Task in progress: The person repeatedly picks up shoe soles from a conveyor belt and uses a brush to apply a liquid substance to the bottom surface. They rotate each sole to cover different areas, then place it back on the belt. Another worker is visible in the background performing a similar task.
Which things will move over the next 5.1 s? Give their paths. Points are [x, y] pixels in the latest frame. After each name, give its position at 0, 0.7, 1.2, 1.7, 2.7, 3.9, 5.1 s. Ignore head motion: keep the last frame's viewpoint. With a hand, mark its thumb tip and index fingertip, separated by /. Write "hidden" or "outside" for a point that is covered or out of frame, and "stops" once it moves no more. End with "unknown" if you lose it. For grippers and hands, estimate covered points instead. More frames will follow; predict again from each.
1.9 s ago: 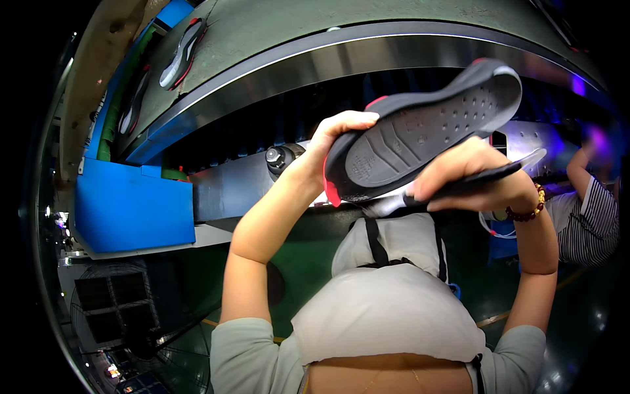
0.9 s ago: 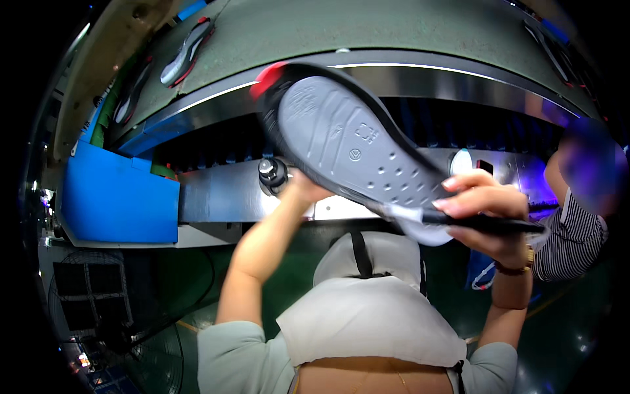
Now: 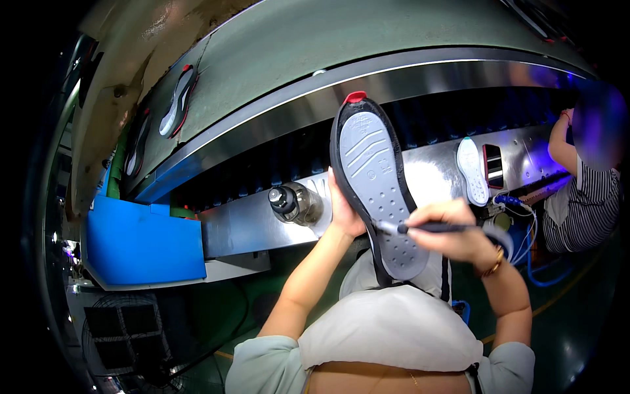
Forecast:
black-handled glue brush: [428, 228] [420, 211] [421, 218] [427, 213] [425, 216] [454, 212] [477, 188]
grey and black shoe sole with red tip: [379, 189] [381, 179] [333, 157] [320, 149] [378, 128] [391, 196] [366, 195]
left hand: [328, 167]/[374, 155] [315, 168]/[367, 146] [269, 166]/[311, 125] [252, 159]/[289, 117] [334, 180]/[354, 160] [346, 177]/[362, 177] [282, 188]/[304, 183]
right hand: [414, 227]/[412, 220] [412, 215]/[405, 202] [417, 229]/[411, 217] [426, 226]/[421, 213] [430, 225]/[425, 213] [453, 221]/[447, 216] [472, 200]/[464, 191]

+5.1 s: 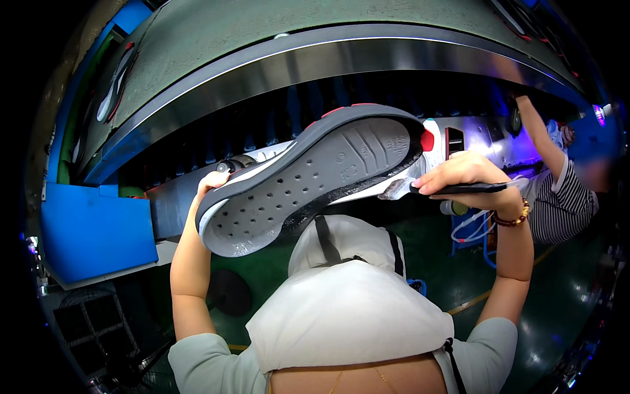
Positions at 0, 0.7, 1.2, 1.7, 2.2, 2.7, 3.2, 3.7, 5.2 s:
black-handled glue brush: [443, 188] [387, 191] [414, 162] [413, 176] [467, 166] [476, 172] [442, 145] hidden [470, 162]
grey and black shoe sole with red tip: [313, 179] [333, 166] [183, 35] stops
grey and black shoe sole with red tip: [510, 20] [510, 20] [510, 20] [510, 20] [510, 20] [542, 34] [476, 7] [385, 38] [359, 92]
left hand: [218, 172]/[244, 165] [279, 169]/[301, 167] [193, 73]/[229, 46] [263, 79]/[260, 92] [475, 17]/[471, 20] [499, 32]/[490, 24] [413, 64]/[399, 50] [411, 82]/[364, 52] [320, 183]/[341, 136]
right hand: [436, 200]/[427, 189] [397, 185]/[393, 173] [424, 163]/[417, 154] [418, 175]/[416, 171] [467, 163]/[463, 160] [479, 172]/[475, 170] [446, 143]/[441, 139] [400, 136]/[395, 133] [473, 166]/[470, 158]

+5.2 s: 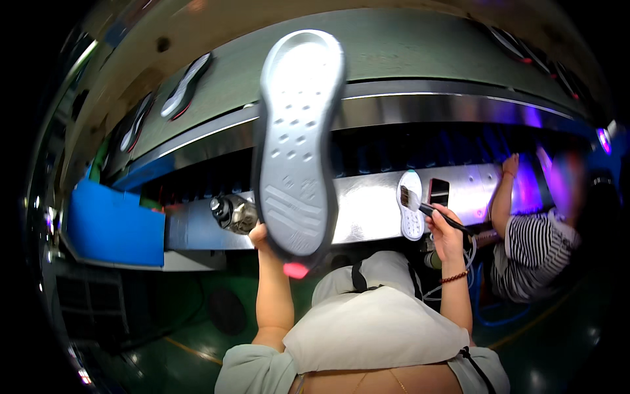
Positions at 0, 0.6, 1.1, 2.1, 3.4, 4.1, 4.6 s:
black-handled glue brush: [433, 212] [441, 201] [387, 151] [374, 181] [402, 230] [417, 211] [377, 214]
grey and black shoe sole with red tip: [298, 150] [338, 182] [367, 198] [358, 197] [329, 149] [331, 134] [348, 125]
left hand: [254, 222]/[281, 187] [282, 159]/[332, 150] [318, 169]/[358, 163] [302, 162]/[350, 152] [264, 130]/[298, 106] [268, 101]/[306, 84] [302, 158]/[352, 139]
right hand: [435, 215]/[434, 207] [446, 206]/[446, 193] [385, 151]/[383, 144] [359, 188]/[358, 178] [400, 233]/[398, 223] [424, 219]/[421, 209] [375, 214]/[373, 202]

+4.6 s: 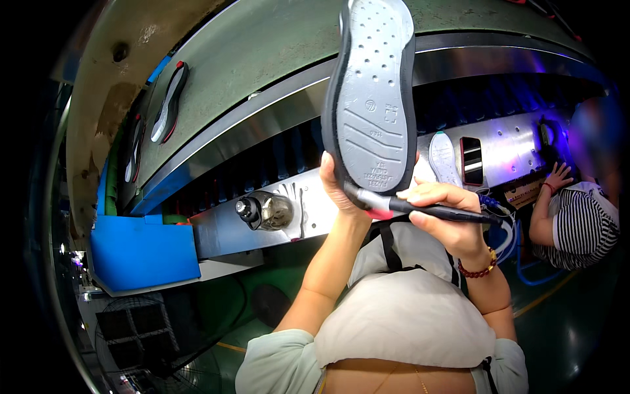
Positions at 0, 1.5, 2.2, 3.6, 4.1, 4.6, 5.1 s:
black-handled glue brush: [423, 210] [470, 211] [492, 233] [470, 210] [475, 170] [479, 222] [477, 235]
grey and black shoe sole with red tip: [372, 103] [423, 184] [394, 173] [419, 173] [418, 161] [388, 141] [384, 140]
left hand: [322, 154]/[378, 118] [378, 155]/[400, 160] [321, 150]/[369, 147] [377, 141]/[425, 144] [368, 138]/[413, 130] [328, 136]/[400, 94] [317, 132]/[387, 83]
right hand: [420, 209]/[417, 196] [461, 224]/[453, 215] [488, 247]/[488, 231] [463, 217]/[463, 203] [468, 186]/[466, 175] [468, 230]/[467, 216] [469, 244]/[468, 233]

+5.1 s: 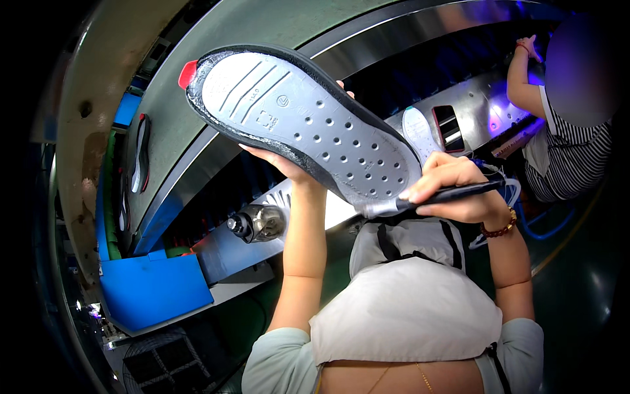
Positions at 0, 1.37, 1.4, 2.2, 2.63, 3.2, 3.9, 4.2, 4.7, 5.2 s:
black-handled glue brush: [431, 198] [435, 168] [433, 177] [443, 145] [459, 157] [463, 120] [437, 102] [415, 160] [446, 121] [470, 150]
grey and black shoe sole with red tip: [305, 130] [392, 142] [393, 142] [376, 149] [370, 153] [365, 148] [383, 142] [373, 136] [219, 44] [219, 44]
left hand: [240, 143]/[295, 77] [357, 127]/[385, 132] [357, 129]/[384, 133] [333, 133]/[349, 142] [314, 149]/[330, 151] [306, 154]/[324, 157] [340, 149]/[363, 147] [333, 144]/[357, 143] [225, 60]/[251, 39] outside
right hand: [426, 210]/[419, 198] [432, 184]/[421, 174] [434, 189]/[423, 179] [445, 168]/[436, 160] [461, 170]/[452, 162] [460, 132]/[451, 124] [430, 104]/[427, 99] [414, 155]/[407, 148] [458, 119]/[451, 116] [470, 155]/[471, 147]

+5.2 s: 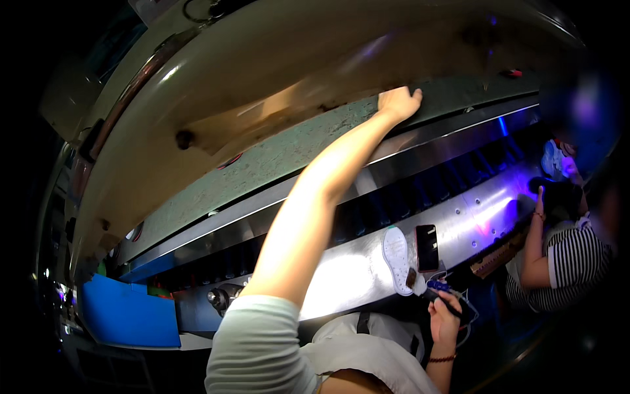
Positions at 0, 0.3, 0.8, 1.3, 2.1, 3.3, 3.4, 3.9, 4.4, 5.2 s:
black-handled glue brush: [436, 296] [443, 313] [424, 278] [425, 263] [364, 259] [342, 289] [343, 315] [363, 288] [372, 323] [380, 311]
grey and black shoe sole with red tip: [415, 72] [423, 73] [330, 157] [276, 220] [310, 298] [314, 302] [311, 300] [296, 286] [284, 283] [273, 264]
left hand: [418, 95]/[396, 71] [426, 87]/[413, 72] [287, 188]/[273, 185] [273, 274]/[283, 244] [287, 255]/[334, 240] [285, 265]/[331, 246] [280, 263]/[323, 242] [259, 253]/[311, 219] [239, 248]/[285, 206] [228, 220]/[284, 191]
right hand: [435, 302]/[439, 293] [443, 316]/[448, 307] [423, 280]/[424, 270] [425, 270]/[426, 255] [368, 262]/[366, 248] [334, 294]/[329, 283] [335, 314]/[329, 303] [351, 297]/[346, 287] [362, 330]/[357, 319] [388, 317]/[384, 305]

